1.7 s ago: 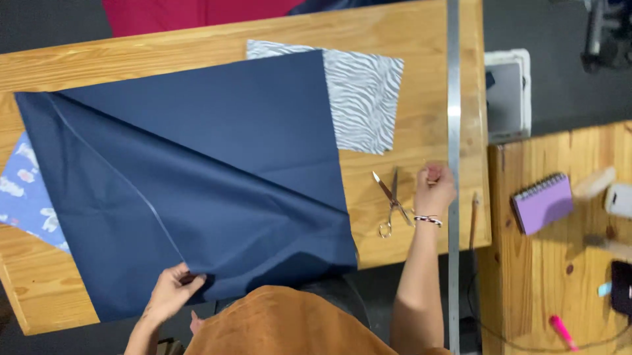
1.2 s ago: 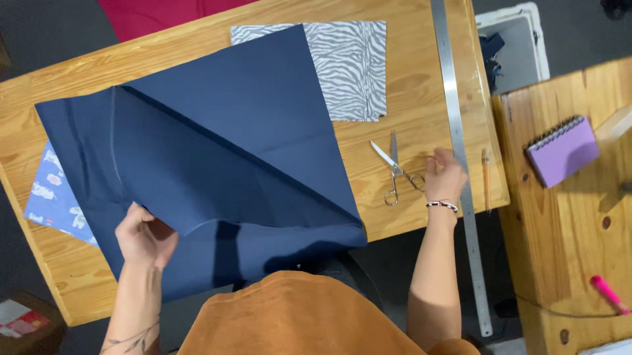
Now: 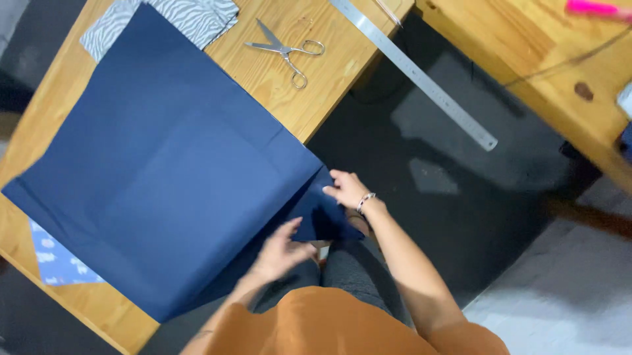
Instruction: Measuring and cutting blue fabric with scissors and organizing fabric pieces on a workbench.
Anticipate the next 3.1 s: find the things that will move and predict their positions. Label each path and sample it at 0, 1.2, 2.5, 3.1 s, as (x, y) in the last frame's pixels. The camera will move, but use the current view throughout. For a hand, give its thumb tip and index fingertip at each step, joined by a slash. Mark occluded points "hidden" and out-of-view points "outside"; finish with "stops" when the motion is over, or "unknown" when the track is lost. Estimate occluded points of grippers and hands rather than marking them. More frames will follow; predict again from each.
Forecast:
large navy blue fabric sheet: (168, 173) outside outside outside
right hand: (325, 191)/(331, 188) outside unknown

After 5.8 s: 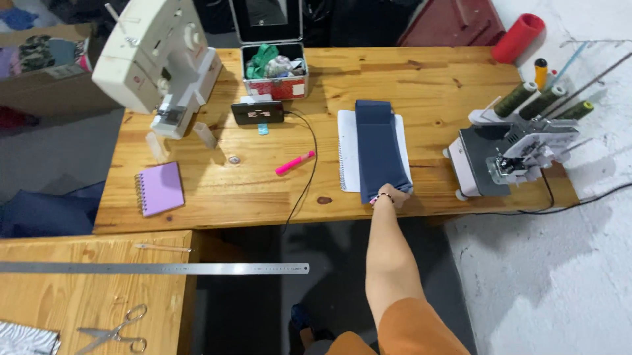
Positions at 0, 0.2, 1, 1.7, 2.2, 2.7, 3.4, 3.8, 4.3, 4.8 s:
large navy blue fabric sheet: hidden hidden outside outside outside outside (352, 173) (405, 124) (399, 111) (399, 111)
bundle of folded navy fabric strips: (380, 150) (383, 141) outside outside outside outside (373, 151) (410, 103) (398, 114) (398, 114)
right hand: (390, 188)/(402, 191) (401, 175)/(411, 170) outside outside outside (261, 309)/(255, 294) (449, 90)/(445, 81) (441, 23)/(439, 17) (396, 58)/(394, 46) (313, 198)/(311, 200)

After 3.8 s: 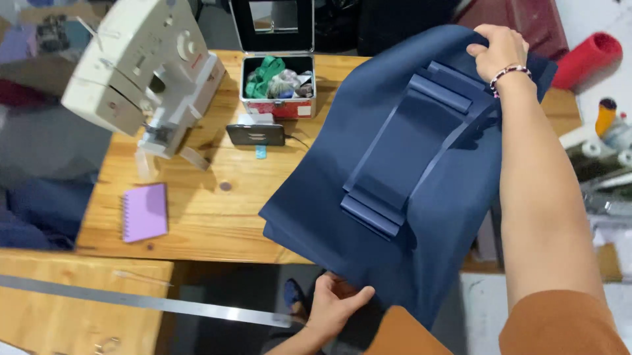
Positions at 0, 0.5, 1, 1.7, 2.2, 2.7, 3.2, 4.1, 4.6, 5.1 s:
large navy blue fabric sheet: (405, 173) (401, 155) (401, 155) hidden hidden hidden hidden hidden hidden hidden
left hand: (372, 288)/(366, 273) (395, 267)/(392, 266) (303, 318)/(309, 309) outside outside outside outside outside outside outside
right hand: (470, 48)/(469, 40) (414, 77)/(415, 61) (287, 248)/(284, 249) outside outside outside outside unknown

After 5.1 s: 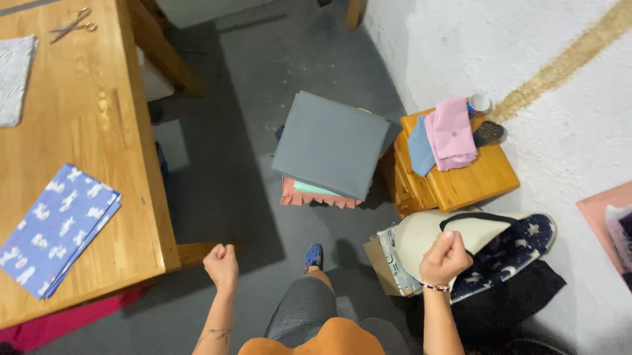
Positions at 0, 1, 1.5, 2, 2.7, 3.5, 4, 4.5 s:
left hand: (229, 251)/(224, 262) (293, 205)/(283, 210) (322, 218)/(319, 220) (330, 180)/(324, 166) (474, 338)/(466, 332) outside outside/(466, 352) outside
right hand: (453, 231)/(436, 252) (421, 202)/(417, 217) (377, 204)/(372, 212) (397, 184)/(390, 180) outside outside outside outside

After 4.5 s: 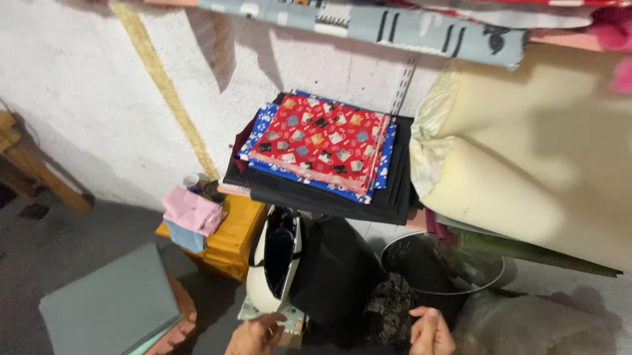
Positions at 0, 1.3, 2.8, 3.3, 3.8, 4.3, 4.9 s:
red cat-print and blue paw-print fabric stack: (321, 141) (320, 143) (322, 141) (309, 135) (324, 143) stops
cream foam sheet: (533, 158) (533, 158) (533, 158) (533, 158) (533, 158) (605, 174) (587, 167)
left hand: (281, 328)/(285, 323) (331, 193)/(310, 138) (348, 189)/(333, 148) (322, 158)/(314, 151) (355, 212)/(348, 161) (349, 224)/(341, 184) (341, 223)/(337, 178)
right hand: (434, 311)/(412, 312) (376, 188)/(381, 180) (368, 193)/(378, 166) (363, 192)/(377, 191) (368, 219)/(372, 202) (516, 195)/(510, 171) (484, 230)/(490, 174)

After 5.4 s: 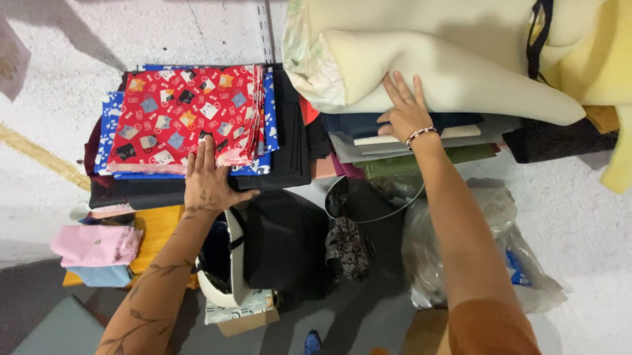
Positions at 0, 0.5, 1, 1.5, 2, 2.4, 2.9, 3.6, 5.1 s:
red cat-print and blue paw-print fabric stack: (188, 116) (188, 116) (188, 116) (188, 116) (188, 116) (193, 121) (186, 108) (193, 108) (146, 77)
folded black fabric: (247, 180) (247, 180) (247, 180) (247, 180) (247, 180) (247, 180) (249, 136) (261, 144) (172, 86)
cream foam sheet: (434, 61) (431, 55) (429, 65) (431, 78) (417, 91) stops
left hand: (254, 194)/(231, 151) (260, 194)/(229, 171) (260, 194)/(228, 173) (254, 195)/(232, 150) (244, 198)/(229, 154) (238, 187)/(225, 159) (216, 138)/(216, 122) (236, 152)/(226, 130) (163, 167)/(200, 159)
right hand: (377, 133)/(377, 119) (386, 95)/(386, 100) (369, 104)/(371, 122) (356, 128)/(363, 136) (241, 199)/(246, 149) (302, 175)/(303, 167) (305, 261)/(298, 263) (233, 213)/(229, 199) (160, 106)/(167, 117)

